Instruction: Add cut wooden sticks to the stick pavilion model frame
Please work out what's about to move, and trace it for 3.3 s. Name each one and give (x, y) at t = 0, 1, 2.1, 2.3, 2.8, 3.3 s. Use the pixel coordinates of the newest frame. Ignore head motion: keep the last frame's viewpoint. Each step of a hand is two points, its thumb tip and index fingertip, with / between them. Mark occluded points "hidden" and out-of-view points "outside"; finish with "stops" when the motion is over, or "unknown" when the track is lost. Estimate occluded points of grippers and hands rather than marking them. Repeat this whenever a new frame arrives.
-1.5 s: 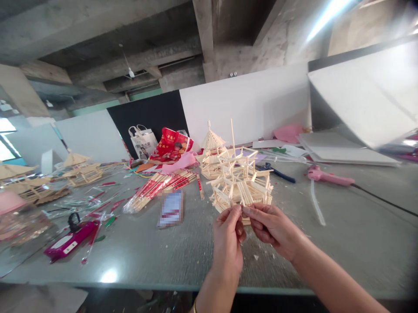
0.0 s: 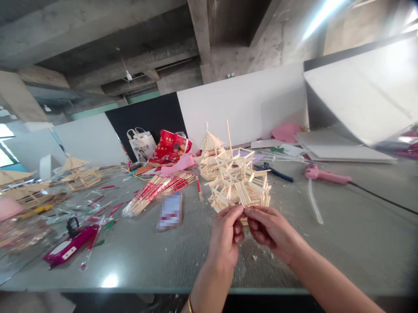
short wooden stick: (240, 197) (242, 197) (233, 208) (230, 206) (241, 219) (235, 225)
left hand: (244, 206)/(244, 212) (246, 206)/(243, 211) (237, 218)/(237, 222) (235, 217)/(235, 223) (242, 232)/(244, 236) (240, 242)/(244, 244)
right hand: (244, 207)/(254, 223) (245, 208)/(252, 221) (242, 204)/(251, 219) (245, 210)/(252, 222) (277, 243)/(269, 245) (242, 238)/(249, 257)

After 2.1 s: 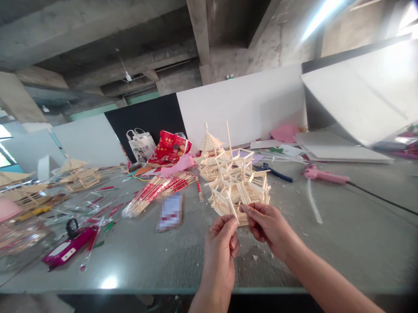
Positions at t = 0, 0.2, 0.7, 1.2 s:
short wooden stick: (233, 208) (230, 206) (240, 219) (235, 225)
left hand: (237, 218)/(237, 222) (235, 217)/(235, 223) (242, 232)/(244, 236) (240, 242)/(244, 244)
right hand: (241, 204)/(251, 219) (244, 210)/(252, 222) (276, 242)/(269, 244) (242, 238)/(249, 257)

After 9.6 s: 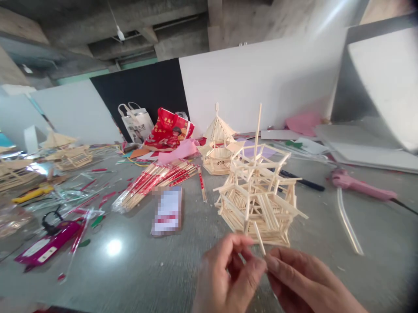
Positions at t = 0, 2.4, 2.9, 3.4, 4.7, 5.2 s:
short wooden stick: (260, 240) (258, 211) (258, 210) (259, 211) stops
left hand: (260, 260)/(254, 242) (253, 234)/(262, 228) (255, 233)/(262, 230) (256, 232)/(263, 230) (262, 231)/(267, 225) (262, 231)/(266, 224)
right hand: (264, 252)/(269, 281) (270, 257)/(268, 275) (272, 239)/(269, 263) (270, 239)/(260, 246) (273, 242)/(260, 238) (272, 242)/(260, 239)

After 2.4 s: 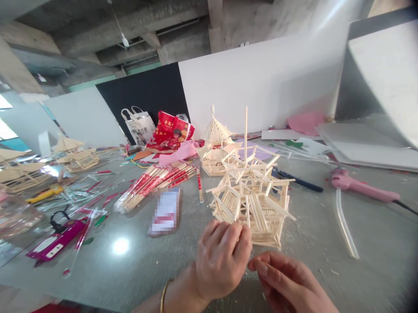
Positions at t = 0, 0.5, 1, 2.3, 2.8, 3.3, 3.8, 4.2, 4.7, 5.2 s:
short wooden stick: (248, 212) (248, 212) (249, 213) (251, 213) (251, 212) (250, 212) (249, 213) (243, 218) (272, 257) (282, 260)
left hand: (242, 236)/(250, 229) (244, 235)/(250, 231) (245, 233)/(252, 231) (251, 233)/(255, 227) (251, 232)/(254, 226) (250, 232)/(253, 228) (252, 228)/(258, 237) (248, 231)/(259, 239) (285, 278)/(283, 306) (302, 286)/outside
right hand: (256, 258)/(256, 276) (259, 240)/(257, 264) (257, 241)/(249, 247) (260, 244)/(250, 240) (260, 243)/(250, 240) (261, 244)/(250, 240) (259, 246)/(248, 243) (262, 249)/(250, 245) (277, 267)/(265, 271) (286, 269)/(283, 280)

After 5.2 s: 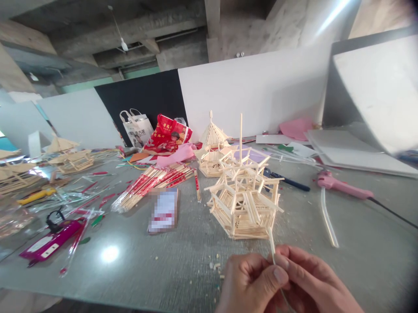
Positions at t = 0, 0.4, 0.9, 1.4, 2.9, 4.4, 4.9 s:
short wooden stick: (272, 247) (273, 230) (263, 217) (263, 216) (277, 227) (261, 213) (258, 210)
left hand: (287, 264)/(292, 296) (275, 259)/(274, 268) (258, 255)/(259, 268) unknown
right hand: (275, 253)/(273, 265) (280, 237)/(275, 247) (270, 219)/(270, 227) (268, 217)/(275, 225) (281, 241)/(291, 220) (267, 222)/(268, 233) (263, 219)/(270, 240)

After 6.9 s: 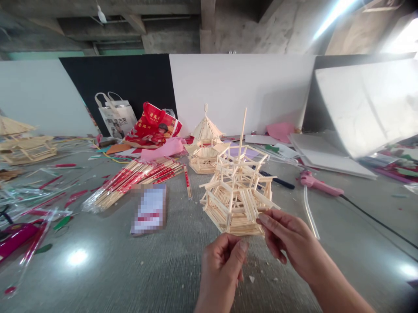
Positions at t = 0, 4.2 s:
short wooden stick: (255, 209) (279, 255)
left hand: (247, 237)/(247, 254) (287, 255)/(278, 261)

